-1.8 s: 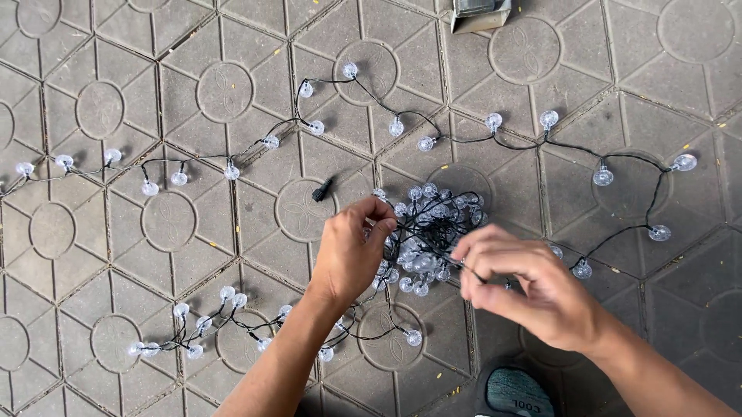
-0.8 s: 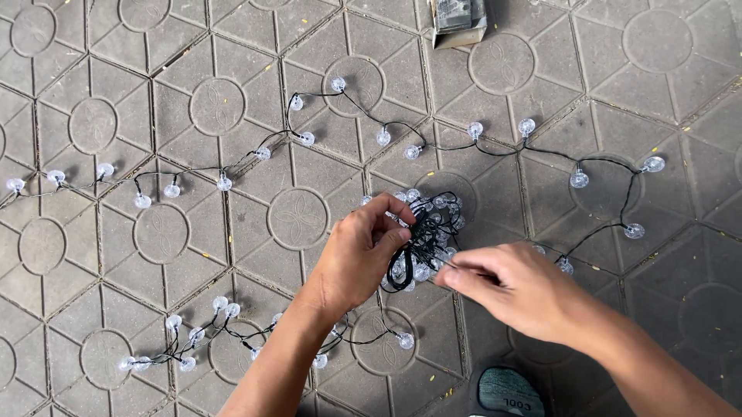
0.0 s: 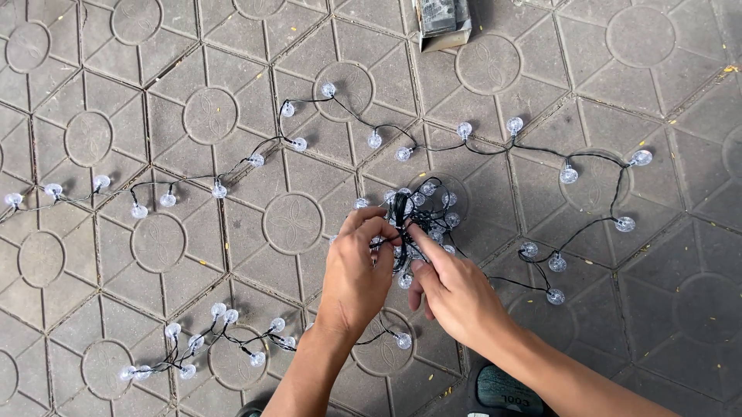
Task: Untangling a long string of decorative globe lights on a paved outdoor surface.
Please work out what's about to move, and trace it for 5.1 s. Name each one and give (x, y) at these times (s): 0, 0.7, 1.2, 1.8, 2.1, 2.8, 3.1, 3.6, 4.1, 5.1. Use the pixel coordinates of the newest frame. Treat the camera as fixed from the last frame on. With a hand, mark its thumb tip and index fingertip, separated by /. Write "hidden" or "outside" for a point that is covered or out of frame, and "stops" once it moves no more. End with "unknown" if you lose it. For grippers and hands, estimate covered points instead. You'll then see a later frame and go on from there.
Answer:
string of clear globe lights with dark wire: (408, 229) (405, 225) (408, 228) (416, 232) (423, 232) (418, 236) (417, 234) (426, 238) (433, 235) (438, 245)
left hand: (384, 249)/(398, 246) (409, 243)/(405, 259) (389, 242)/(396, 259) (402, 244)/(403, 248) (405, 237)/(405, 243) (398, 258)/(390, 236) (393, 239)/(395, 242) (430, 203)/(423, 184) (415, 270)/(435, 242) (464, 266)/(472, 215)
right hand: (416, 266)/(406, 223) (407, 245)/(408, 231) (436, 246)/(436, 240) (557, 200)/(542, 205) (505, 232)/(496, 257) (618, 211)/(593, 217) (496, 302)/(480, 306) (453, 259)/(459, 260) (489, 248)/(476, 268) (502, 228)/(488, 238)

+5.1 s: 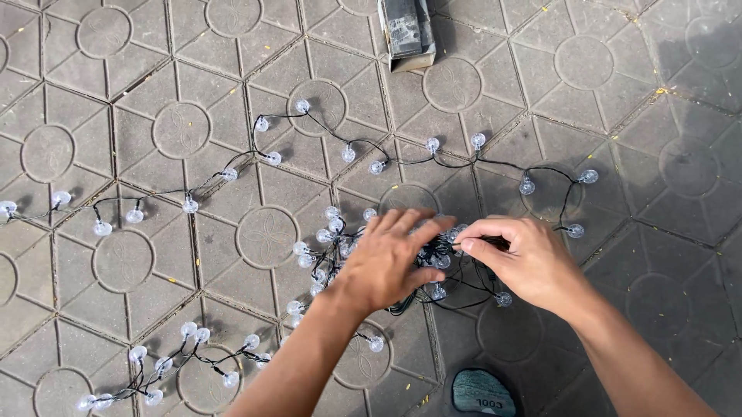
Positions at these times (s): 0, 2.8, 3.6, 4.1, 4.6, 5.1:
string of clear globe lights with dark wire: (412, 253) (461, 252) (401, 254) (439, 232) (325, 248) (287, 276)

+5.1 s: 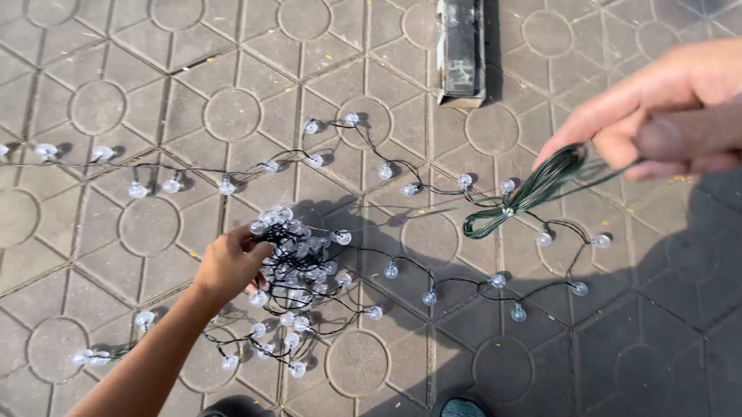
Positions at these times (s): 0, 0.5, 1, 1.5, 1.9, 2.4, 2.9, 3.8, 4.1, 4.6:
string of clear globe lights with dark wire: (296, 261) (269, 305) (236, 328) (252, 323) (257, 302) (258, 307) (285, 297) (361, 257) (350, 257) (335, 263)
left hand: (267, 247)/(264, 258) (256, 321)/(250, 319) (24, 275)/outside (3, 256)/(8, 251) (126, 328)/(93, 306) (211, 311)/(214, 306) (86, 275)/(87, 284) (46, 312)/(43, 292) outside (285, 237)/(292, 224)
right hand: (604, 143)/(537, 173) outside outside (204, 312)/(218, 297) (255, 328)/(254, 323) (265, 346)/(272, 340) (354, 305)/(359, 298) (477, 249)/(481, 240) (460, 260)/(448, 262) (359, 240)/(357, 232)

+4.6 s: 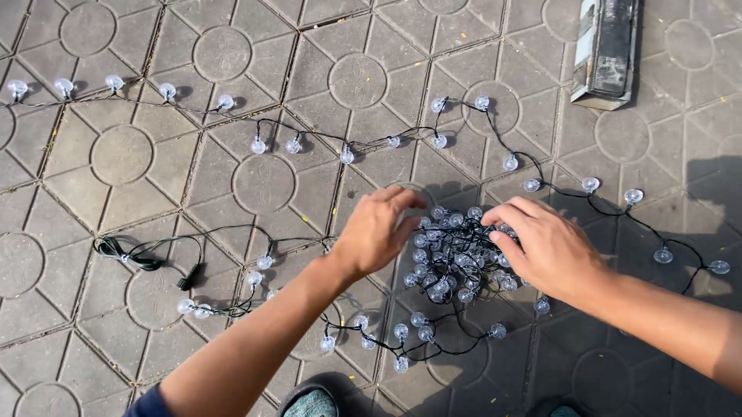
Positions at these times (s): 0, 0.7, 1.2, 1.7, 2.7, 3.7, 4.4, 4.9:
string of clear globe lights with dark wire: (461, 255) (470, 259) (472, 260) (457, 264) (426, 271) (430, 263) (430, 263) (440, 260)
left hand: (416, 221)/(424, 209) (448, 252)/(446, 243) (432, 262)/(442, 251) (441, 252)/(435, 271) (392, 258)/(396, 251) (412, 251)/(415, 245) (417, 250)/(414, 228) (404, 290)/(403, 242)
right hand: (495, 236)/(489, 227) (495, 239)/(484, 237) (507, 236)/(505, 247) (467, 261)/(454, 231) (425, 271)/(415, 250) (422, 261)/(438, 246) (435, 241)/(438, 247) (468, 215)/(460, 233)

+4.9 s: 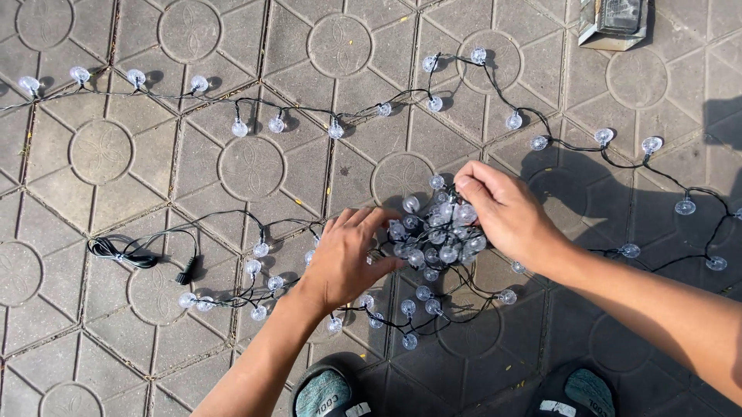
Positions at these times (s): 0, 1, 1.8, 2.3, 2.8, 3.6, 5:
string of clear globe lights with dark wire: (438, 232) (502, 216) (483, 224) (486, 221) (497, 214) (481, 225) (477, 226)
left hand: (403, 267)/(398, 217) (232, 208)/(234, 203) (441, 209)/(436, 213) (438, 214)/(447, 190) (440, 194)/(442, 206) (459, 217)/(440, 224) (450, 234)/(423, 240)
right hand: (465, 181)/(458, 202) (547, 186)/(533, 178) (479, 189)/(478, 194) (509, 182)/(500, 188) (539, 185)/(525, 188) (500, 209)/(488, 210) (470, 274)/(470, 279)

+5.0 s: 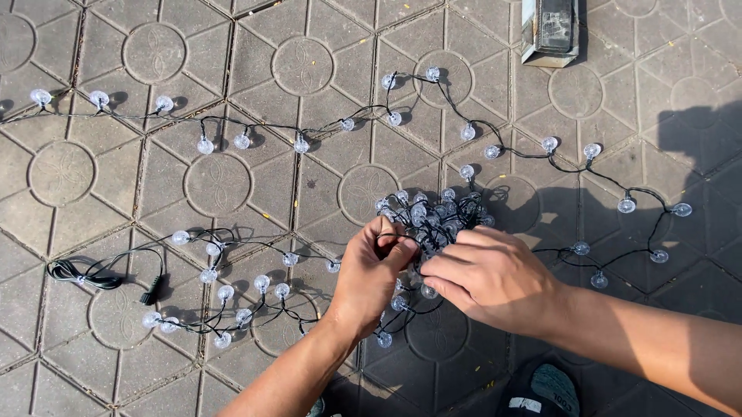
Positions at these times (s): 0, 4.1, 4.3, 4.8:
string of clear globe lights with dark wire: (435, 229) (336, 230) (393, 228) (412, 225)
left hand: (412, 239)/(386, 246) (288, 270)/(289, 259) (317, 248)/(312, 248) (351, 235)/(347, 220)
right hand: (428, 275)/(430, 280) (484, 210)/(475, 222) (535, 228)/(529, 246) (516, 254)/(530, 282)

